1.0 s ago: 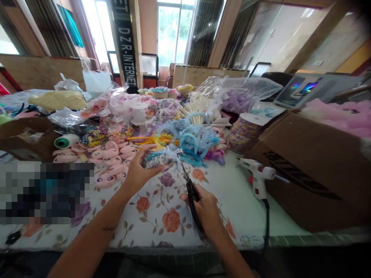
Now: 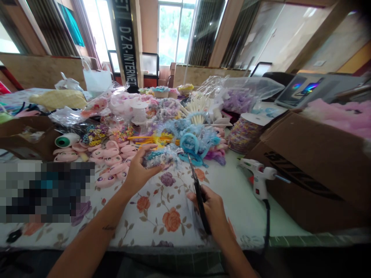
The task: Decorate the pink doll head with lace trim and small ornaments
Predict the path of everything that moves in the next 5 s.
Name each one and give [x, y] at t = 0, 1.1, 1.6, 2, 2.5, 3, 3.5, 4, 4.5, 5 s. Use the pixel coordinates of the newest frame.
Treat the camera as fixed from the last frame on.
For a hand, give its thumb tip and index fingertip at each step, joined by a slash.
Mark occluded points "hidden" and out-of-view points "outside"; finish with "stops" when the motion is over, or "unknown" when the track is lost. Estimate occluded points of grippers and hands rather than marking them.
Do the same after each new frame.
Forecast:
pink doll head with blue lace trim: [161, 158] [159, 154] [163, 163] [166, 170] [168, 170] [171, 168] [159, 176] stops
black scissors: [199, 192] [210, 192] [231, 189] [232, 192] stops
right hand: [188, 192]/[197, 200] [199, 186]/[205, 196] [229, 191]/[235, 193] unknown

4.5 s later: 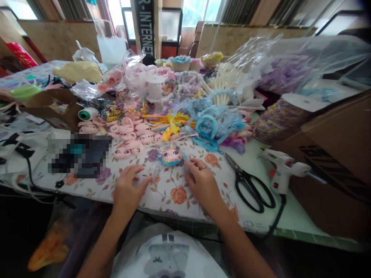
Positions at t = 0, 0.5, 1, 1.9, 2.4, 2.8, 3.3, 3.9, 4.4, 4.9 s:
pink doll head with blue lace trim: [171, 156] [171, 156] [171, 156] [171, 156] [171, 156] [171, 156] [171, 156] [173, 159] [175, 144] [183, 138]
left hand: [148, 177]/[145, 170] [146, 180]/[154, 177] [140, 165]/[137, 176] [172, 171]/[171, 179] [175, 170]/[174, 181] [162, 172]/[164, 175] [148, 151]/[147, 148] [171, 153]/[165, 144] [170, 145]/[162, 130] [181, 143]/[173, 123]
right hand: [189, 173]/[184, 165] [194, 189]/[188, 188] [195, 175]/[193, 180] [178, 173]/[172, 174] [180, 174]/[176, 178] [184, 170]/[186, 181] [174, 176]/[174, 184] [180, 166]/[187, 168] [193, 158]/[199, 151] [185, 145]/[185, 141]

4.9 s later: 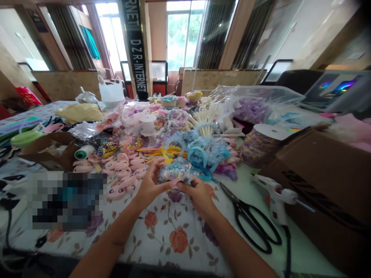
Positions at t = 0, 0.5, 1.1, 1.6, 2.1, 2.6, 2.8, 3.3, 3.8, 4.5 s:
pink doll head with blue lace trim: [175, 175] [176, 179] [175, 180] [175, 180] [176, 179] [175, 180] [177, 182] [173, 185] [171, 181] [182, 185]
left hand: [173, 181]/[165, 160] [174, 181]/[172, 180] [173, 185]/[170, 176] [172, 187]/[167, 168] [171, 184]/[169, 179] [170, 182]/[169, 176] [170, 184]/[168, 171] [168, 189]/[163, 163] [168, 185]/[167, 172] [179, 190]/[178, 177]
right hand: [177, 183]/[177, 177] [177, 184]/[178, 178] [176, 188]/[178, 177] [178, 187]/[178, 176] [178, 187]/[178, 178] [178, 185]/[177, 181] [180, 188]/[182, 180] [189, 197]/[180, 187] [175, 189]/[177, 180] [183, 192]/[183, 186]

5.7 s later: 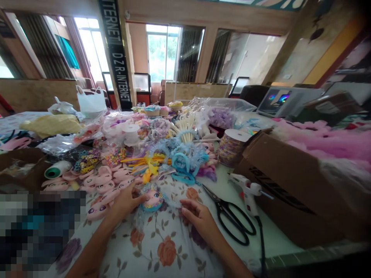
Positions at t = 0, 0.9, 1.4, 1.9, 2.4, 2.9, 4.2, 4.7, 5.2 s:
pink doll head with blue lace trim: [152, 199] [150, 200] [150, 200] [150, 200] [150, 200] [154, 202] [167, 195] [151, 214] [154, 209]
left hand: [148, 195]/[144, 182] [131, 186]/[129, 198] [125, 184]/[126, 189] [129, 183]/[127, 183] [133, 185]/[133, 185] [150, 197]/[144, 188] [166, 203]/[159, 179] [148, 211]/[150, 199] [154, 207]/[153, 196]
right hand: [182, 209]/[179, 202] [194, 147]/[197, 138] [194, 134]/[193, 129] [193, 132]/[193, 128] [167, 192]/[168, 182] [167, 217]/[163, 201] [170, 204]/[170, 191] [170, 221]/[166, 206] [178, 222]/[171, 212]

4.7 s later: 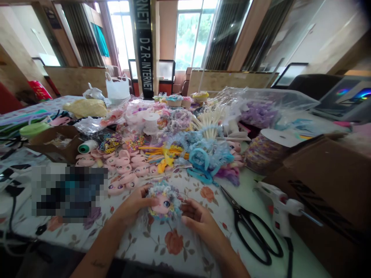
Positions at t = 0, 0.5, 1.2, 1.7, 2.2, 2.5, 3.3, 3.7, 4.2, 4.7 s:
pink doll head with blue lace trim: [163, 204] [167, 199] [173, 195] [173, 195] [173, 195] [173, 195] [174, 195] [175, 197] [174, 191] [170, 187]
left hand: [161, 201]/[163, 190] [167, 198]/[167, 187] [166, 177]/[174, 179] [166, 173]/[172, 175] [155, 171]/[160, 171] [150, 182]/[152, 181] [173, 200]/[171, 177] [177, 205]/[174, 177] [175, 197]/[169, 173] [171, 192]/[168, 173]
right hand: [182, 216]/[179, 200] [189, 218]/[183, 206] [201, 188]/[193, 184] [187, 168]/[183, 162] [199, 181]/[194, 178] [202, 196]/[197, 193] [191, 211]/[189, 208] [200, 202]/[207, 186] [188, 202]/[186, 194] [196, 211]/[194, 205]

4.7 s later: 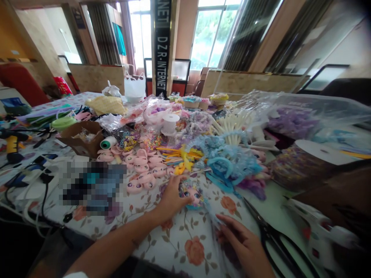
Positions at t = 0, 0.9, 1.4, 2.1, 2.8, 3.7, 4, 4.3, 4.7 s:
pink doll head with blue lace trim: [191, 194] [192, 196] [192, 196] [192, 196] [199, 202] [203, 204] [205, 203] [203, 200] [194, 201]
left hand: [191, 199]/[188, 179] [160, 185]/[160, 166] [160, 178]/[160, 164] [164, 172]/[166, 165] [193, 209]/[195, 192] [206, 206]/[201, 192] [206, 202]/[200, 189] [199, 198]/[196, 186] [192, 199]/[189, 183]
right hand: [220, 224]/[215, 216] [228, 220]/[223, 214] [223, 221]/[218, 215] [221, 223]/[215, 217] [215, 226]/[209, 216] [214, 227]/[209, 216] [218, 228]/[212, 218] [220, 227]/[214, 221] [219, 224]/[214, 219]

